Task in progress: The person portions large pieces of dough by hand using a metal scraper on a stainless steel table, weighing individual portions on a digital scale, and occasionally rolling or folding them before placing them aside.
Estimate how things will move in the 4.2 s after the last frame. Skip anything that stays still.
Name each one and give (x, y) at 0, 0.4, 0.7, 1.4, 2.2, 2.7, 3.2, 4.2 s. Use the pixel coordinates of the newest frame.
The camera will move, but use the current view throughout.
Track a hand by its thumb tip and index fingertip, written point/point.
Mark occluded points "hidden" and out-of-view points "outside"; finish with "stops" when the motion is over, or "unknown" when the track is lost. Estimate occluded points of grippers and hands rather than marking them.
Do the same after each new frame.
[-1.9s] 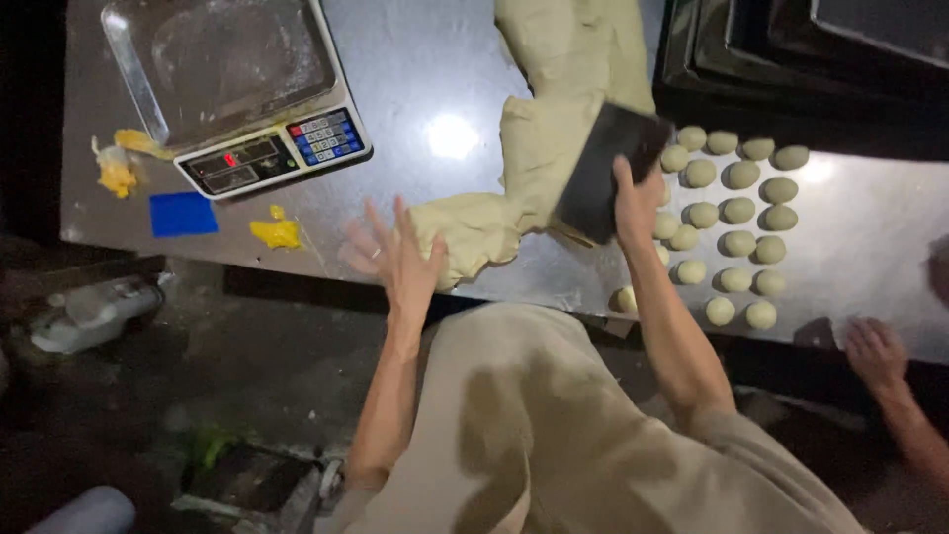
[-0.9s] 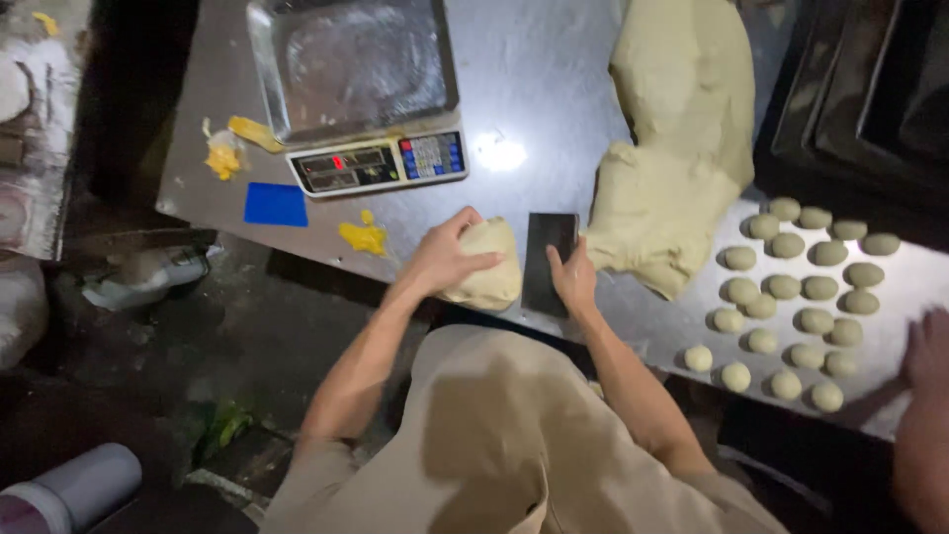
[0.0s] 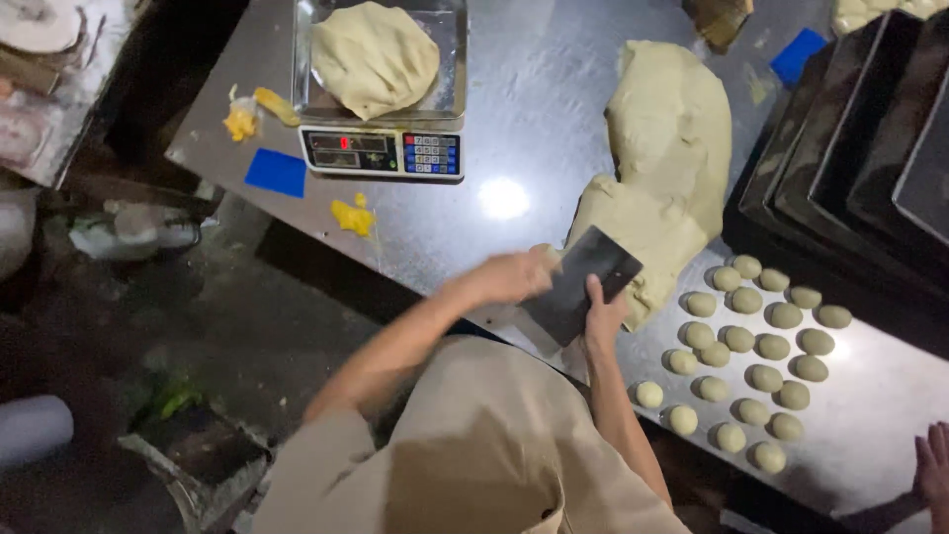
metal dough scraper: (581, 285) (576, 274) (551, 248) (462, 180) (383, 76) (335, 126) (544, 276) (557, 270)
large dough portion: (374, 59) (374, 59) (374, 59) (333, 71) (320, 62) (349, 42) (358, 73) (358, 73)
dough chunk: hidden hidden hidden hidden hidden outside (281, 167) hidden
left hand: (541, 275)/(541, 261) (499, 319)/(498, 300) (483, 297)/(482, 279) (410, 92)/(400, 15) outside outside (435, 52)/(431, 22) (418, 310)/(424, 308)
right hand: (591, 277)/(602, 269) (593, 260)/(595, 250) (568, 234)/(568, 227) (477, 161)/(486, 159) (381, 60)/(421, 23) (321, 86)/(319, 33) (549, 266)/(587, 249) (562, 259)/(569, 243)

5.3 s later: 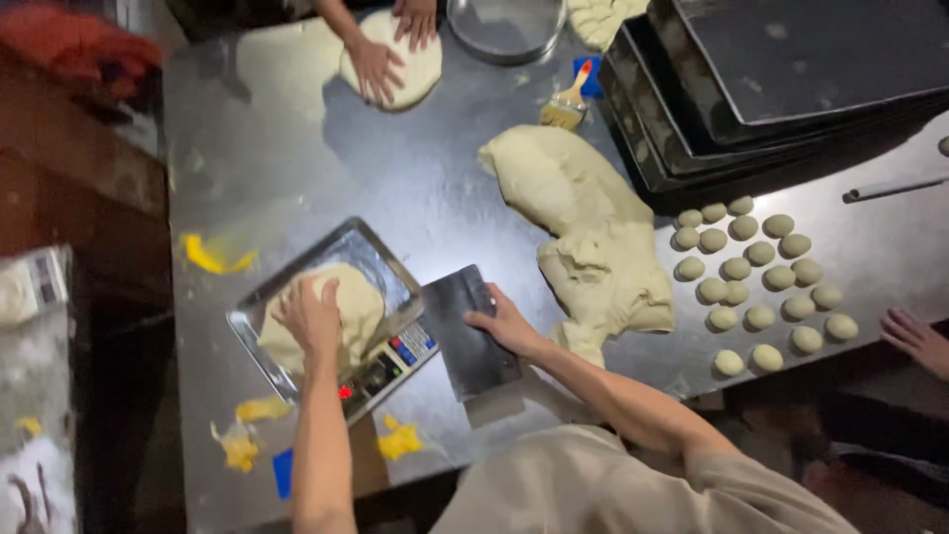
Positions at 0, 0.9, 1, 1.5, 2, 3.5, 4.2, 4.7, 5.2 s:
metal dough scraper: (469, 331) (365, 342) (374, 359) (601, 307) (702, 365) (574, 318) (666, 328) (629, 387) (581, 378)
large dough portion: (323, 317) (314, 323) (366, 297) (324, 303) stops
small dough piece: hidden hidden (352, 318) (372, 462) hidden hidden hidden hidden hidden
tiny dough scrap: hidden hidden hidden hidden hidden hidden hidden (594, 391) (563, 400)
left hand: (335, 284)/(317, 279) (303, 276)/(311, 283) (333, 304)/(338, 295) (464, 317)/(480, 300) (565, 389)/(569, 386) (466, 376)/(484, 390) (604, 386)/(595, 358) (598, 402)/(594, 395) (562, 393)/(522, 380)
right hand: (467, 316)/(470, 291) (347, 316)/(354, 277) (334, 320)/(332, 275) (597, 299)/(595, 274) (712, 348)/(713, 338) (584, 306)/(583, 292) (673, 322)/(694, 301) (632, 384)/(629, 355) (575, 371)/(569, 344)

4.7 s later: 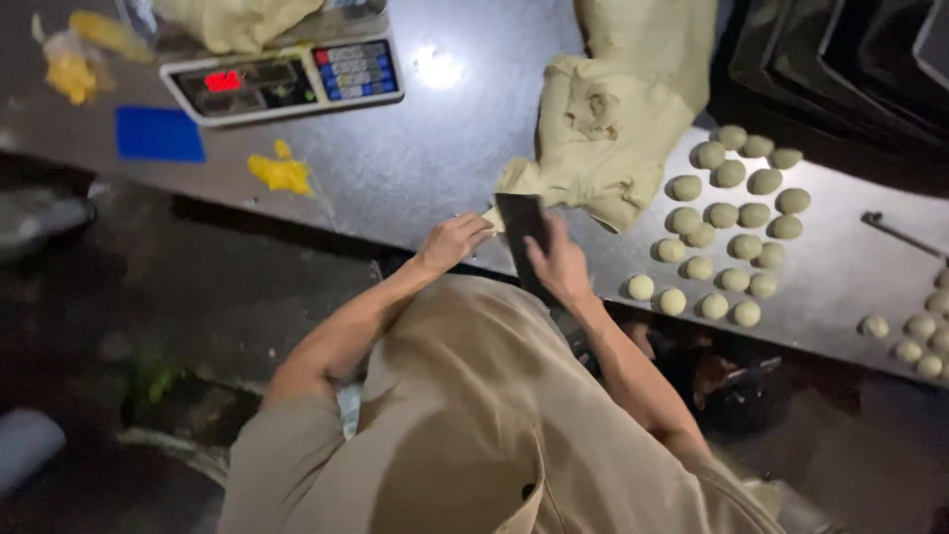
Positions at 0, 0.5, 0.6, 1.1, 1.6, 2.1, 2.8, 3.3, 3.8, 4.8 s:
metal dough scraper: (525, 240) (491, 201) (490, 202) (527, 180) (585, 220) (583, 246) (503, 185) (500, 151) (577, 146) (547, 173)
tiny dough scrap: (491, 221) (446, 196) (408, 112) hidden hidden hidden hidden hidden hidden hidden
left hand: (487, 232)/(489, 225) (450, 187)/(420, 147) (401, 136)/(363, 83) outside (525, 217)/(528, 199) (499, 237)/(507, 227) (453, 195)/(447, 192) outside (351, 153)/(288, 137) (392, 179)/(384, 178)
right hand: (530, 239)/(549, 213) (488, 191)/(504, 163) (485, 191)/(500, 165) (527, 167)/(551, 152) (593, 219)/(611, 209) (592, 242)/(609, 229) (500, 180)/(529, 156) (490, 143)/(516, 121) (616, 135)/(646, 111) (551, 165)/(549, 154)

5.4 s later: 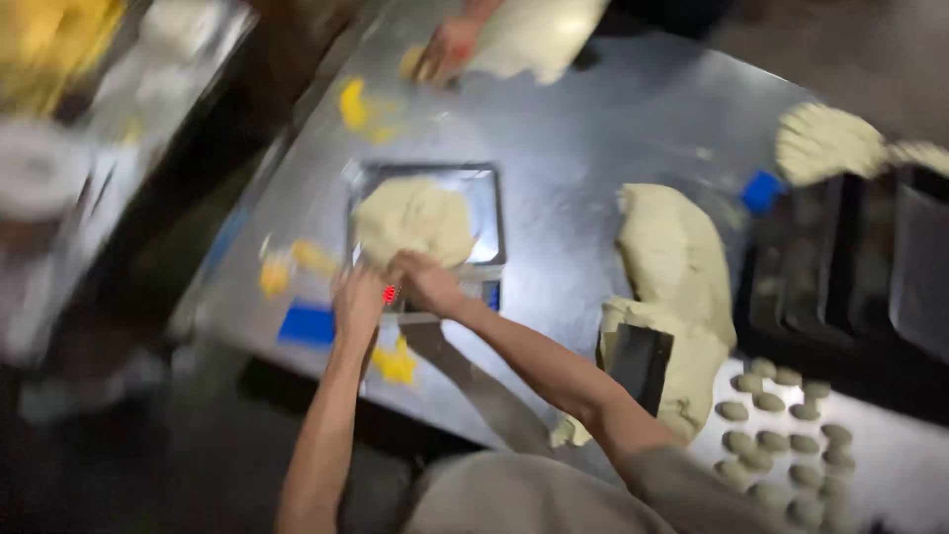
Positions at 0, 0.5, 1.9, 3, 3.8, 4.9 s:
large dough portion: (414, 223) (445, 208) (588, 421) (597, 464) (730, 495) outside
left hand: (380, 285)/(382, 277) (419, 268)/(410, 268) (596, 402)/(624, 404) (582, 423)/(616, 424) (654, 444)/(656, 403) outside/(783, 516)
right hand: (401, 288)/(397, 274) (412, 232)/(413, 208) (664, 452)/(630, 428) (712, 475)/(648, 456) (822, 520)/(763, 473) outside

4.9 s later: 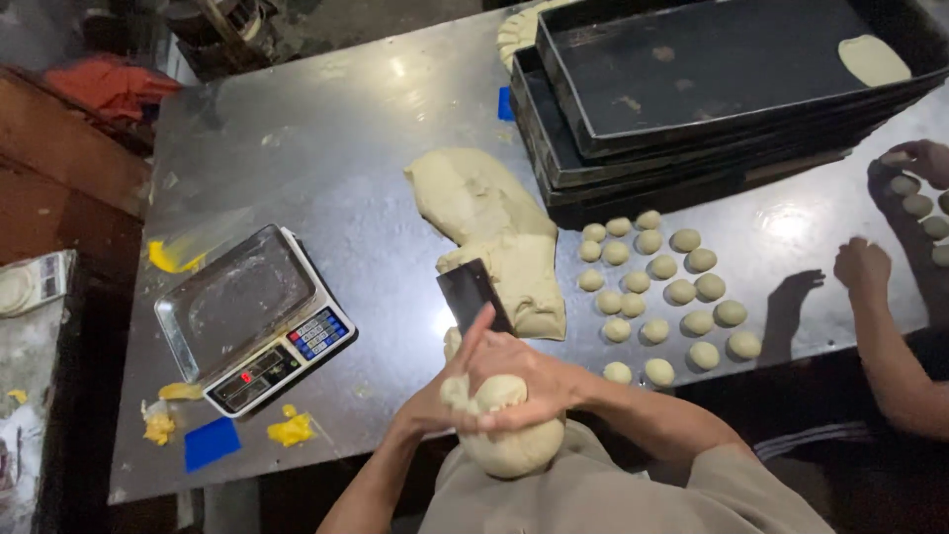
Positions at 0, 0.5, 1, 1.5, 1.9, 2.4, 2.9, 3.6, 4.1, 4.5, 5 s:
metal dough scraper: (474, 300) (474, 300) (474, 300) (474, 300) (471, 293) (484, 298) (488, 183) (449, 233) (451, 274) (555, 283) (504, 327)
large dough portion: (509, 427) (396, 404) (284, 54) (269, 98) (262, 118) (256, 134) stops
large dough portion: hidden hidden hidden hidden hidden hidden hidden (477, 290) (478, 336) (490, 359) (505, 375)
left hand: (488, 419)/(485, 308) (467, 349)/(496, 298) (134, 351)/(152, 338) (282, 375)/(297, 369) (391, 337)/(399, 332) (419, 333)/(424, 322) (477, 283)/(468, 266) (476, 293)/(467, 285) (430, 331)/(412, 320) (498, 335)/(490, 316) (509, 396)/(494, 382)
right hand: (489, 419)/(479, 393) (401, 357)/(390, 305) (264, 91)/(253, 96) (410, 186)/(406, 192) (497, 310)/(514, 305) (508, 326)/(506, 313) (494, 200)/(501, 178) (457, 252)/(458, 240) (461, 284)/(465, 281) (551, 288)/(567, 274) (507, 338)/(513, 314)

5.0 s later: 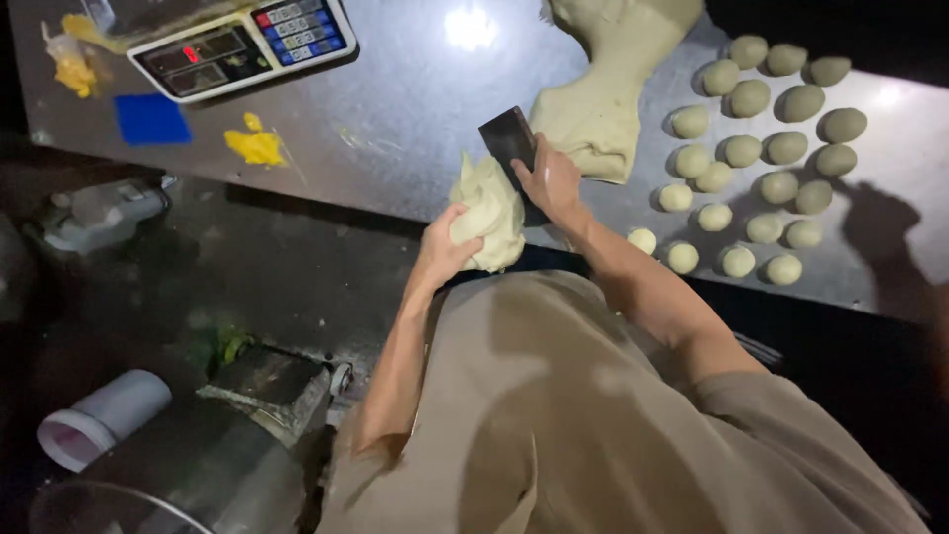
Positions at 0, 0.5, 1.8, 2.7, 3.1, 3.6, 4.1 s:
metal dough scraper: (515, 156) (495, 158) (475, 136) (352, 21) outside outside outside
large dough portion: (486, 212) outside outside outside outside outside outside
left hand: (479, 239)/(471, 215) outside (437, 223)/(434, 209) outside outside outside outside
right hand: (512, 166)/(534, 141) (499, 152)/(524, 141) (497, 118)/(501, 104) (422, 35)/(432, 33) outside outside outside

